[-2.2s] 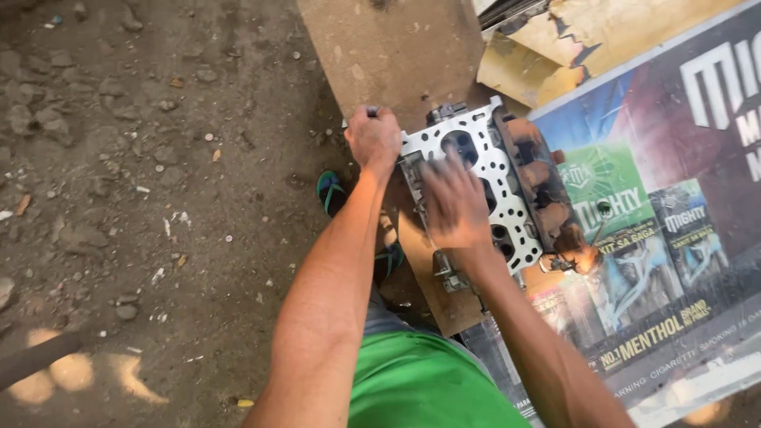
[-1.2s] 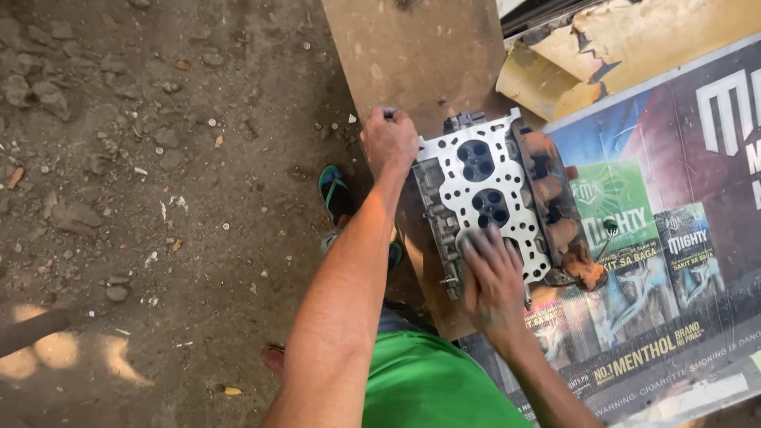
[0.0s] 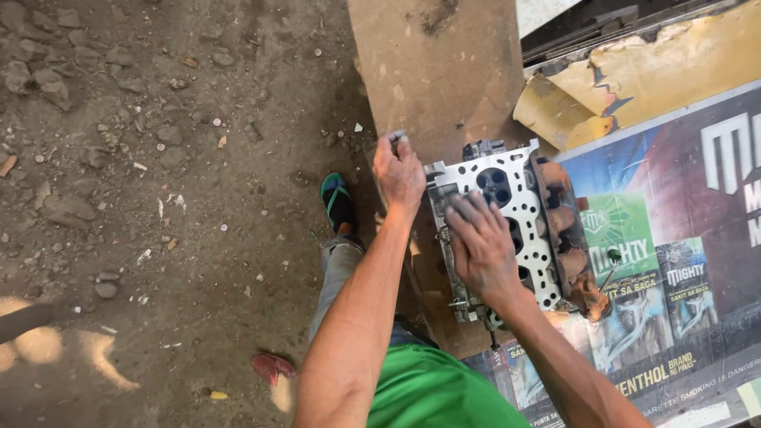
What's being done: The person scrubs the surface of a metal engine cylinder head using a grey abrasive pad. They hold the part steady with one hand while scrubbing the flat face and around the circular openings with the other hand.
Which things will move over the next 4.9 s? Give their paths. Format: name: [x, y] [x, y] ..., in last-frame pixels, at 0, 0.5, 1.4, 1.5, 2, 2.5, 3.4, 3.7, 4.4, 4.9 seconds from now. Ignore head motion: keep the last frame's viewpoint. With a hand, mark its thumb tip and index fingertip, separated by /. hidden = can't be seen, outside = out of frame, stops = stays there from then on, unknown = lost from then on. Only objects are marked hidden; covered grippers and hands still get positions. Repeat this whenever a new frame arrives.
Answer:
grey abrasive pad: [467, 210] [461, 188] [452, 161] [447, 147] [472, 203] [483, 159] [520, 298] [496, 188] [491, 180] [514, 267]
left hand: [403, 141]/[404, 134] [402, 139]/[403, 134] [404, 138]/[403, 132] [406, 135]/[404, 131] [412, 130]/[409, 138] [420, 130]/[414, 137] [438, 133]/[432, 139] stops
right hand: [450, 230]/[442, 211] [443, 206]/[437, 185] [429, 177]/[426, 155] [426, 164]/[423, 143] [453, 219]/[450, 195] [458, 172]/[458, 152] [496, 314]/[496, 289] [474, 194]/[471, 175] [467, 187]/[464, 169] [488, 276]/[491, 256]

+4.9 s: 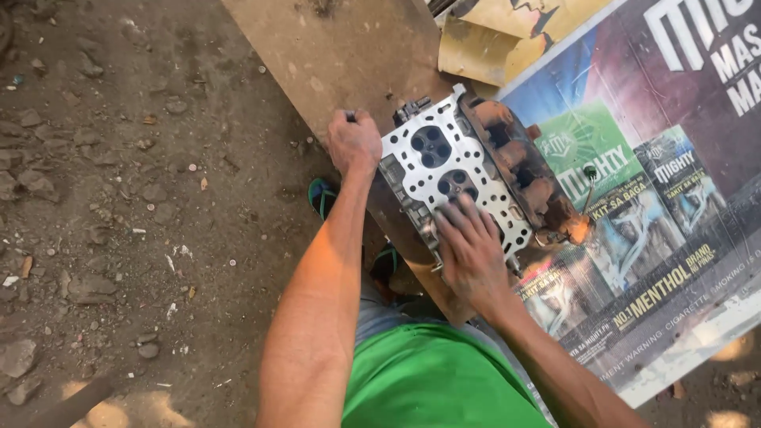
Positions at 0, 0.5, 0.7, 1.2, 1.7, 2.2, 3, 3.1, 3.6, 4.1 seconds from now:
grey abrasive pad: [458, 219] [469, 243] [452, 208] [474, 252] [427, 188] [395, 128] [425, 193] [459, 239] [402, 143] [397, 132]
right hand: [437, 236]/[433, 216] [452, 265]/[442, 241] [435, 227]/[426, 207] [457, 279]/[448, 256] [413, 204]/[402, 184] [379, 143]/[373, 125] [412, 208]/[400, 191] [442, 262]/[433, 240] [386, 163]/[379, 144] [386, 151]/[376, 134]

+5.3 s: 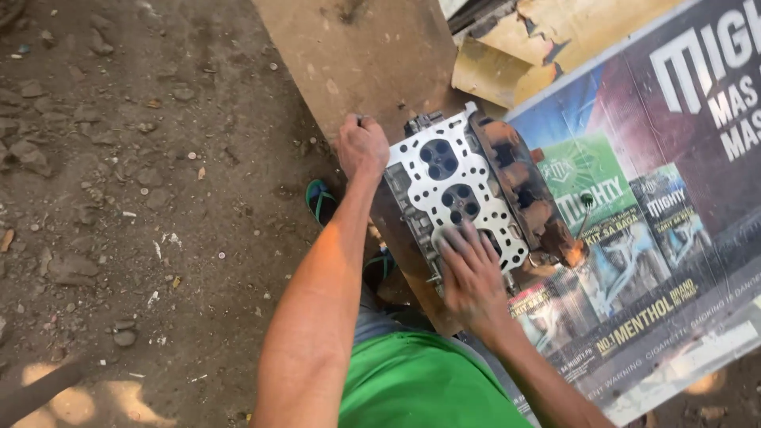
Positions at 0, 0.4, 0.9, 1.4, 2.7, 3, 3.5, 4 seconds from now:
grey abrasive pad: [457, 241] [433, 210] [513, 253] [455, 126] [457, 126] [482, 179] [465, 144] [489, 186]
right hand: [442, 262]/[433, 242] [416, 228]/[407, 205] [492, 271]/[487, 248] [434, 142]/[431, 119] [434, 143]/[431, 121] [460, 199]/[457, 174] [442, 163]/[443, 136] [469, 216]/[496, 187]

